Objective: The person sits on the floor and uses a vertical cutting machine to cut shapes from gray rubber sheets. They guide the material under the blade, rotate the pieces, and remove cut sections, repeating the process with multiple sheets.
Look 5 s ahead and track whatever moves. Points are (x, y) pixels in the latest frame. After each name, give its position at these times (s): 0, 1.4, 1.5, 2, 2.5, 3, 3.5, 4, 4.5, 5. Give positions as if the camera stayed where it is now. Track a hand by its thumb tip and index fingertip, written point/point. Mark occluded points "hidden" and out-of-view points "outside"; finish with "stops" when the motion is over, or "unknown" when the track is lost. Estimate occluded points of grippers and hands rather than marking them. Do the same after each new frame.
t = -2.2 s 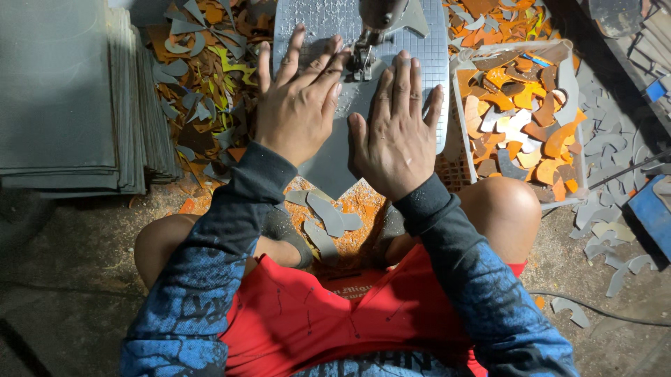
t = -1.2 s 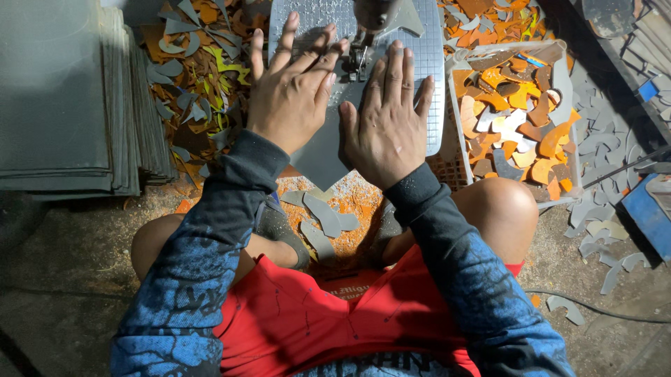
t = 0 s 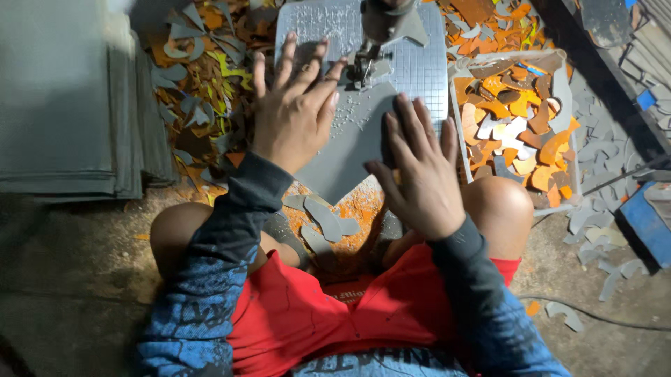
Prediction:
gray rubber sheet piece: (344, 131) (313, 132) (315, 125) (304, 93) (302, 77) (299, 66) stops
left hand: (333, 93)/(338, 63) (357, 175)/(337, 112) (345, 170)/(342, 113) (355, 148)/(329, 90) (347, 138)/(325, 78) (345, 133)/(324, 81) (343, 129)/(327, 70) (341, 125)/(323, 70) (349, 121)/(325, 66) (351, 118)/(323, 65)
right hand: (370, 165)/(390, 113) (367, 217)/(365, 187) (389, 178)/(389, 155) (376, 124)/(387, 116) (370, 114)/(391, 112) (366, 110)/(396, 110) (366, 105)/(396, 109) (365, 101)/(397, 106) (368, 96)/(401, 102) (370, 93)/(399, 96)

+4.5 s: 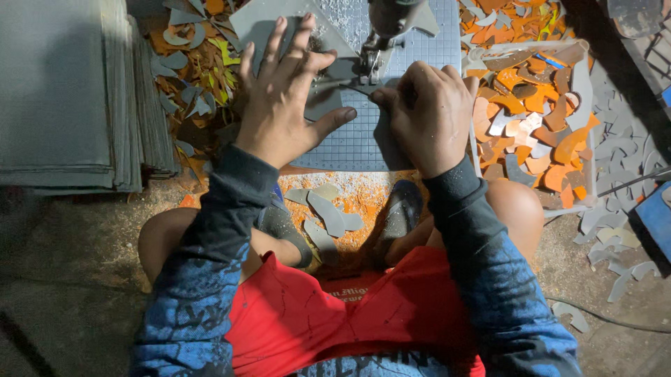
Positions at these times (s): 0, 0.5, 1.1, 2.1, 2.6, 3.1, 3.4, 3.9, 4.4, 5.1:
gray rubber sheet piece: (299, 54) (298, 53) (297, 56) (298, 50) (289, 69) (318, 128) (326, 137) (330, 133) (359, 138) (350, 162)
left hand: (354, 117)/(329, 58) (356, 114)/(328, 57) (357, 109)/(329, 56) (358, 101)/(343, 45) (332, 131)/(316, 76) (357, 177)/(355, 131) (358, 183)/(364, 142) (378, 183)/(372, 139) (336, 200)/(337, 144) (326, 159)/(326, 116)
right hand: (375, 91)/(410, 98) (377, 88)/(407, 92) (369, 122)/(381, 84) (368, 120)/(383, 75) (395, 104)/(404, 68) (577, 240)/(515, 280) outside (403, 133)/(415, 103) (421, 128)/(406, 95) (403, 186)/(396, 172)

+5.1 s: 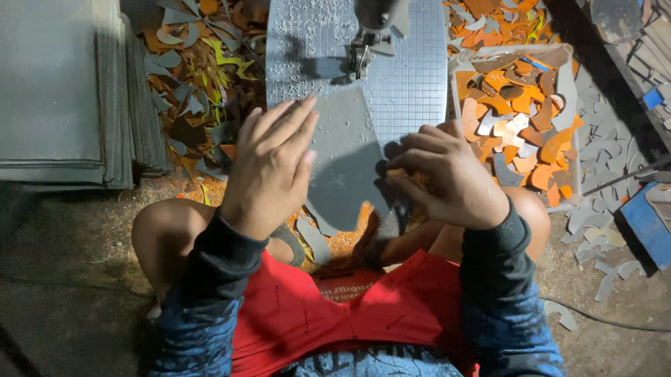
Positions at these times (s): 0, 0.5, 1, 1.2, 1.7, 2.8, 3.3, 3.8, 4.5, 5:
gray rubber sheet piece: (341, 157) (321, 134) (312, 122) (313, 120) (309, 109) (308, 94) (308, 89) (308, 85) (307, 78) (306, 75)
left hand: (317, 155)/(317, 113) (344, 146)/(324, 82) (342, 140)/(322, 70) (342, 137)/(323, 70) (337, 129)/(321, 66) (331, 120)/(321, 56) (331, 115)/(322, 52) (332, 109)/(322, 51) (331, 105)/(321, 38) (332, 102)/(322, 36)
right hand: (392, 181)/(385, 167) (370, 143)/(371, 98) (366, 142)/(370, 94) (366, 140)/(369, 92) (365, 141)/(371, 93) (353, 137)/(368, 90) (354, 131)/(368, 85) (358, 124)/(372, 81) (355, 121)/(370, 78) (361, 113)/(371, 72)

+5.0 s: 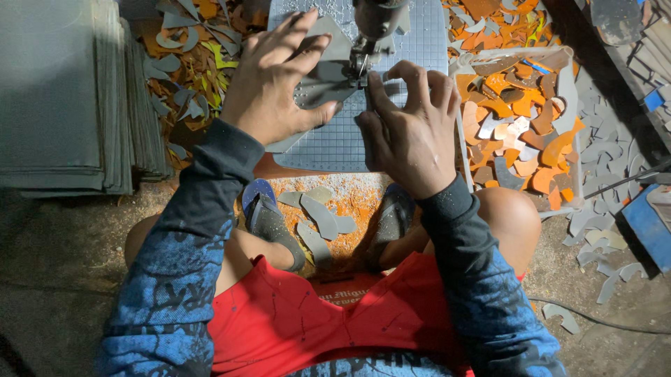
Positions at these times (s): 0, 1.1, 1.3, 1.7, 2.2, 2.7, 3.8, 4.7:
gray rubber sheet piece: (306, 80) (300, 64) (316, 130) (329, 154) (333, 148) (325, 137) (322, 127) (319, 121)
left hand: (332, 107)/(322, 41) (332, 88)/(309, 31) (312, 120)/(295, 82) (329, 146)/(314, 100) (329, 139)/(321, 105) (330, 127)/(327, 94) (326, 114)/(323, 86) (322, 104)/(320, 81)
right hand: (361, 118)/(371, 77) (370, 108)/(383, 64) (393, 102)/(406, 71) (376, 158)/(377, 128) (357, 183)/(377, 120) (357, 173)/(374, 119) (354, 161)/(370, 114) (346, 155)/(368, 110)

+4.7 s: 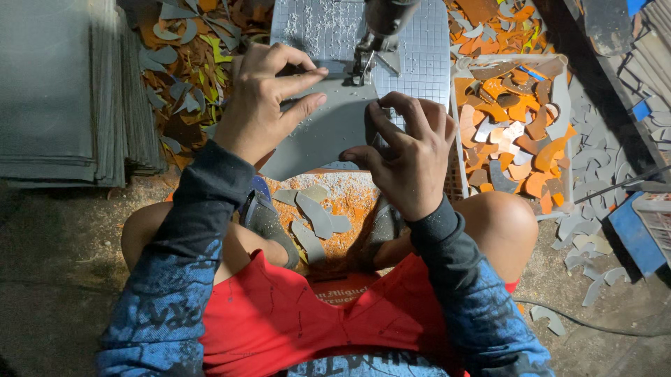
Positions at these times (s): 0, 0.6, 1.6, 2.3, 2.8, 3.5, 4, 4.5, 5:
gray rubber sheet piece: (320, 118) (320, 116) (326, 118) (341, 123) (355, 123) (359, 123) (359, 119) (360, 115) (361, 111)
left hand: (323, 102)/(322, 79) (321, 96)/(322, 72) (320, 87)/(320, 66) (310, 132)/(319, 101) (317, 133)/(328, 98) (334, 137)/(333, 103) (347, 193)/(329, 115) (349, 190)/(330, 111) (346, 186)/(329, 104)
right hand: (346, 154)/(369, 109) (346, 150)/(369, 106) (356, 144)/(374, 93) (381, 139)/(380, 83) (357, 188)/(385, 130) (367, 190)/(392, 113) (378, 188)/(396, 102) (381, 188)/(396, 98) (378, 186)/(397, 95)

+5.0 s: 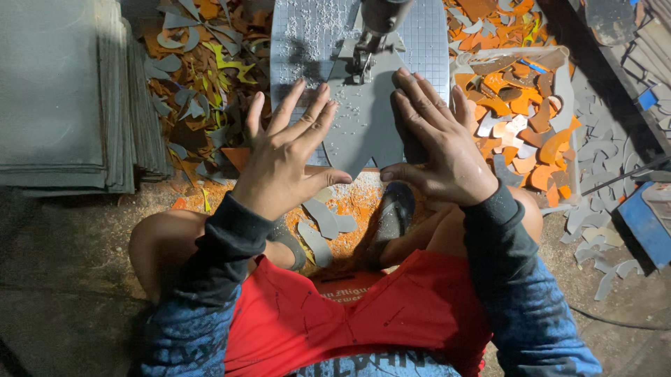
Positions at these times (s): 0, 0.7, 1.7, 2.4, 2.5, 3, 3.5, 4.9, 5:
gray rubber sheet piece: (363, 109) (363, 102) (363, 95) (363, 88) (363, 86) (364, 84) (365, 79) (365, 69) (365, 68)
left hand: (350, 184)/(331, 104) (347, 177)/(332, 97) (349, 167)/(332, 85) (347, 162)/(332, 82) (346, 162)/(332, 81) (349, 159)/(332, 78) (354, 153)/(332, 75) (354, 139)/(333, 58) (353, 139)/(334, 57)
right hand: (381, 182)/(397, 91) (382, 176)/(397, 87) (380, 165)/(397, 80) (377, 163)/(396, 76) (376, 161)/(395, 75) (379, 157)/(397, 70) (381, 153)/(397, 64) (381, 138)/(401, 51) (381, 138)/(402, 50)

